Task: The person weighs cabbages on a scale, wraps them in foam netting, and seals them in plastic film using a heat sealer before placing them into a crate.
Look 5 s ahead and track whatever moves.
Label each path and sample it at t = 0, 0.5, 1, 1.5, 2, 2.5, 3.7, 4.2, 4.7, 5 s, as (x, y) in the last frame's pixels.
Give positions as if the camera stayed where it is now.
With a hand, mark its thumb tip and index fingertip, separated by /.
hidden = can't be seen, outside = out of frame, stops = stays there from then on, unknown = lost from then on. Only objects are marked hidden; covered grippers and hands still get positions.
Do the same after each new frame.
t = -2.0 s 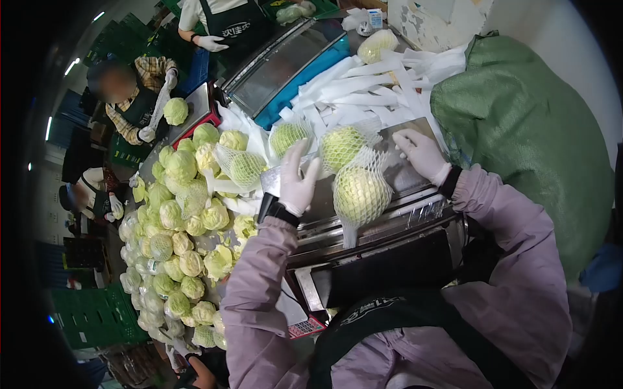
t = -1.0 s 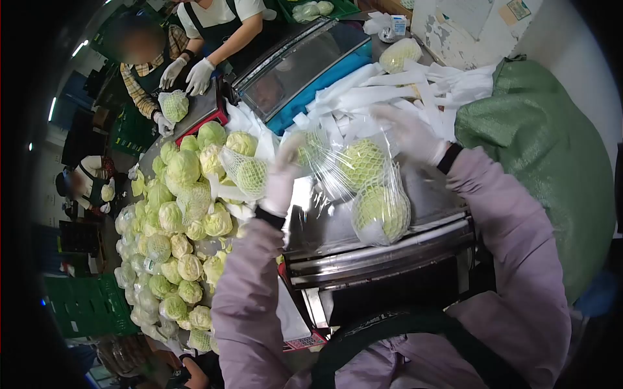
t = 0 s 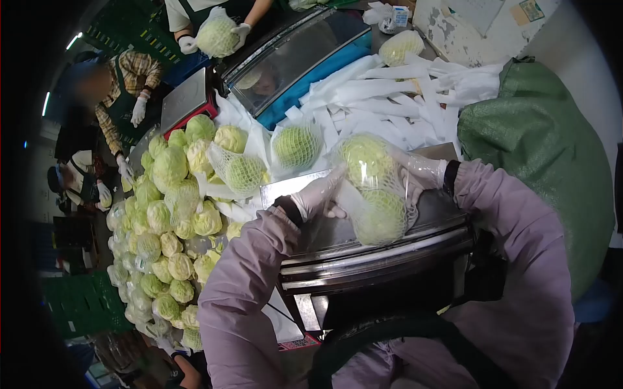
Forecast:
pair of netted cabbages: (373, 190) (375, 191) (378, 319) (365, 338) (368, 334) (386, 337) outside (414, 145) (372, 76) (372, 76)
clear plastic film sheet: (373, 193) (374, 193) (380, 325) (370, 348) (364, 339) (387, 343) outside (414, 146) (372, 76) (372, 76)
left hand: (341, 164)/(354, 192) (372, 211)/(370, 165) (361, 367)/(367, 339) (329, 380)/(342, 371) (299, 341)/(302, 347) (377, 344)/(394, 339) outside/(356, 381) (204, 357)/(208, 345) (182, 277)/(187, 272) (203, 210)/(197, 232)
right hand: (389, 151)/(384, 180) (401, 184)/(389, 146) (430, 339)/(405, 337) (433, 356)/(425, 352) (434, 315)/(433, 322) (445, 319)/(440, 326) (383, 365)/(368, 366) (442, 114)/(401, 127) (391, 79)/(388, 81) (386, 148)/(387, 126)

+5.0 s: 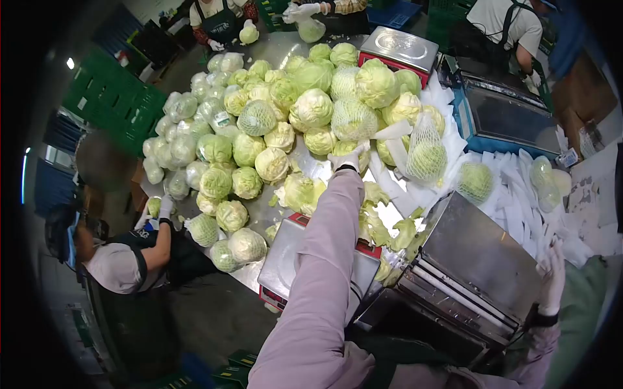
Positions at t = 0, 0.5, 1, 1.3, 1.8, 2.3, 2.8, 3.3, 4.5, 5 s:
pale green cabbage: (350, 155) (343, 213) (294, 320) (306, 299) (300, 304) (302, 309) (298, 310) (306, 300) (257, 328) (275, 335)
left hand: (363, 147)/(327, 156) (349, 231)/(321, 195) (305, 339)/(270, 308) (287, 335)/(274, 315) (236, 358)/(231, 351) (308, 293)/(318, 286) (312, 317)/(304, 278) (308, 304)/(299, 271) (262, 354)/(230, 294) (281, 356)/(260, 305)
right hand: (555, 255)/(556, 241) (415, 295)/(415, 273) (308, 322)/(322, 283) (322, 310)/(339, 284) (332, 336)/(333, 327) (300, 317)/(308, 301) (304, 342)/(301, 336) (329, 344)/(322, 337) (271, 352)/(276, 318) (293, 356)/(295, 343)

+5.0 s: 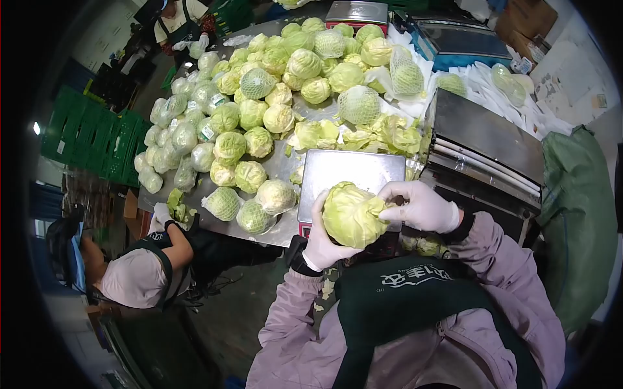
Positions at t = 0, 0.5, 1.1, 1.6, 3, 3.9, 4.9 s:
pale green cabbage: (353, 215) (354, 186) (366, 187) stops
green cabbage: (316, 90) (316, 90) (316, 90) (316, 88) (313, 185) stops
white foam net sleeve: hidden hidden hidden hidden hidden (508, 93) (431, 233)
left hand: (365, 247)/(328, 189) (367, 203)/(332, 173) (266, 84)/(262, 85) (323, 85)/(298, 85) (350, 189)/(330, 146) (465, 161)/(457, 132) (436, 220)/(438, 206)
right hand: (384, 217)/(380, 205) (373, 194)/(376, 176) (385, 199)/(389, 179) (382, 194)/(388, 174) (497, 115)/(498, 111) (515, 94)/(513, 95) (450, 177)/(439, 168)

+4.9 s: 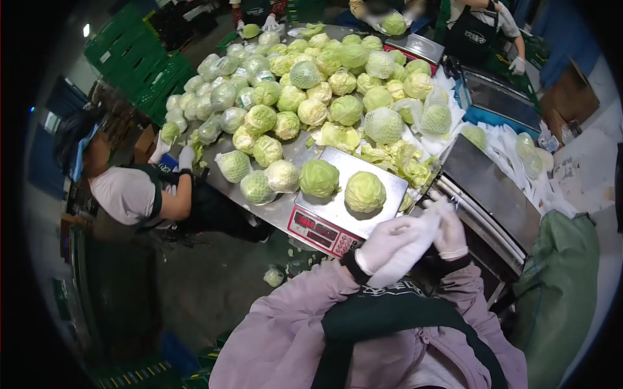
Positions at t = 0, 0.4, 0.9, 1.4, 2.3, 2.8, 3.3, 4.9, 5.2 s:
pale green cabbage: (365, 193) (365, 193) (365, 193) (365, 193) (360, 202) (374, 217) (363, 192) (334, 196) (334, 196)
white foam net sleeve: (407, 248) (425, 266) (431, 268) (439, 223) (358, 210) (377, 198) (362, 163) (301, 187) (301, 187)
white foam net sleeve: hidden hidden hidden hidden hidden hidden (403, 106) (324, 231) (317, 187)
left hand: (414, 234)/(420, 224) (378, 227)/(377, 209) (383, 231)/(387, 223) (378, 230)/(380, 229) (362, 204)/(371, 197) (366, 192)/(372, 190) (362, 183)/(345, 162) (329, 213)/(339, 200) (312, 198)/(314, 195)
right hand: (440, 205)/(433, 195) (381, 224)/(377, 211) (388, 222)/(389, 212) (405, 223)/(400, 219) (378, 197)/(378, 196) (385, 199)/(374, 199) (410, 116)/(405, 107) (351, 183)/(344, 187) (317, 161)/(325, 153)

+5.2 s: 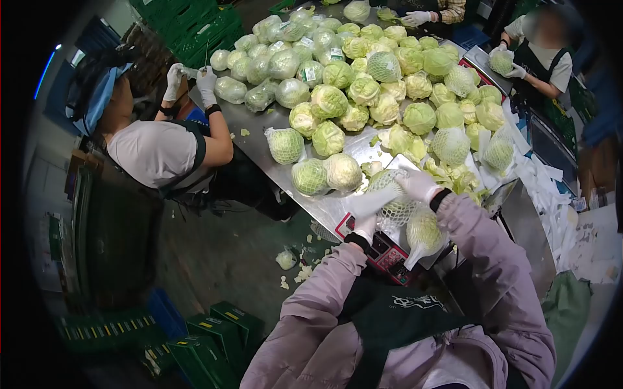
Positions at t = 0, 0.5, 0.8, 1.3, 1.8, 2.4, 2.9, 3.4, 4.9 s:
pale green cabbage: (426, 230) (430, 228) (432, 226) (435, 224) (564, 209) (550, 234) (553, 235) (553, 234) (545, 230)
green cabbage: (391, 191) (390, 251) (472, 263) (552, 266) (538, 255) (533, 259) (533, 259) (533, 259) (525, 259)
white foam net sleeve: (424, 233) (433, 230) (436, 229) (440, 227) (570, 220) (559, 239) (562, 238) (562, 235) (554, 231)
white foam net sleeve: (382, 196) (397, 245) (465, 259) (551, 267) (536, 252) (532, 258) (532, 258) (532, 258) (524, 257)
left hand: (372, 205)/(374, 203) (370, 212)/(398, 208) (435, 193)/(451, 209) (436, 220)/(433, 206) (569, 207)/(565, 196) (555, 232)/(549, 221) (557, 235)/(556, 217) (556, 230)/(553, 211) (526, 222)/(536, 218)
right hand: (397, 174)/(403, 166) (429, 217)/(420, 221) (487, 247)/(468, 233) (563, 276)/(559, 260) (551, 260)/(538, 262) (558, 244)/(557, 238) (571, 222)/(562, 217) (554, 235)/(550, 234) (553, 253)/(563, 234)

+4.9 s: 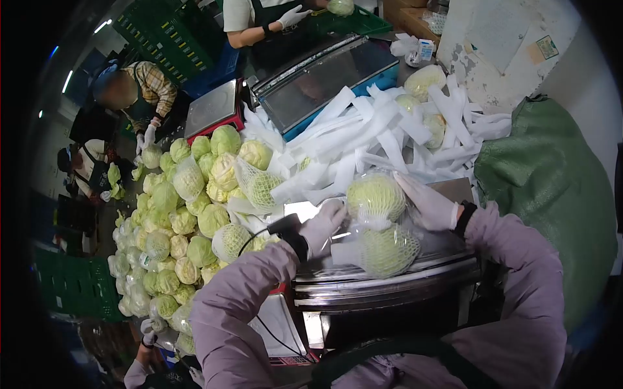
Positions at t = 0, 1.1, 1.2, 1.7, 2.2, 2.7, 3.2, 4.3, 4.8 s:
pale green cabbage: (375, 198) outside (385, 386) (368, 380) (367, 365) (376, 388) outside outside (450, 114)
green cabbage: (388, 250) (386, 356) (387, 347) (366, 343) (368, 332) (389, 349) outside (375, 368) (433, 85)
white foam net sleeve: (375, 201) outside (385, 386) (368, 380) (367, 365) (376, 388) outside outside hidden
white foam net sleeve: (384, 251) (386, 355) (385, 346) (366, 343) (368, 332) (389, 349) outside (375, 368) (433, 85)
clear plastic film sheet: (378, 226) (390, 372) (389, 367) (377, 366) (368, 353) (391, 371) outside (388, 387) (440, 96)
left hand: (338, 229)/(346, 207) (349, 369)/outside (331, 359)/(365, 387) (315, 358)/(327, 361) (307, 356)/(314, 364) (380, 364)/(393, 364) outside outside (257, 362)/(249, 347)
right hand: (415, 207)/(399, 176) (417, 370)/(398, 386) (414, 358)/(397, 380) (440, 351)/(430, 357) (436, 350)/(435, 352) (459, 366)/(453, 368) outside (391, 376)/(375, 366) (441, 86)/(454, 72)

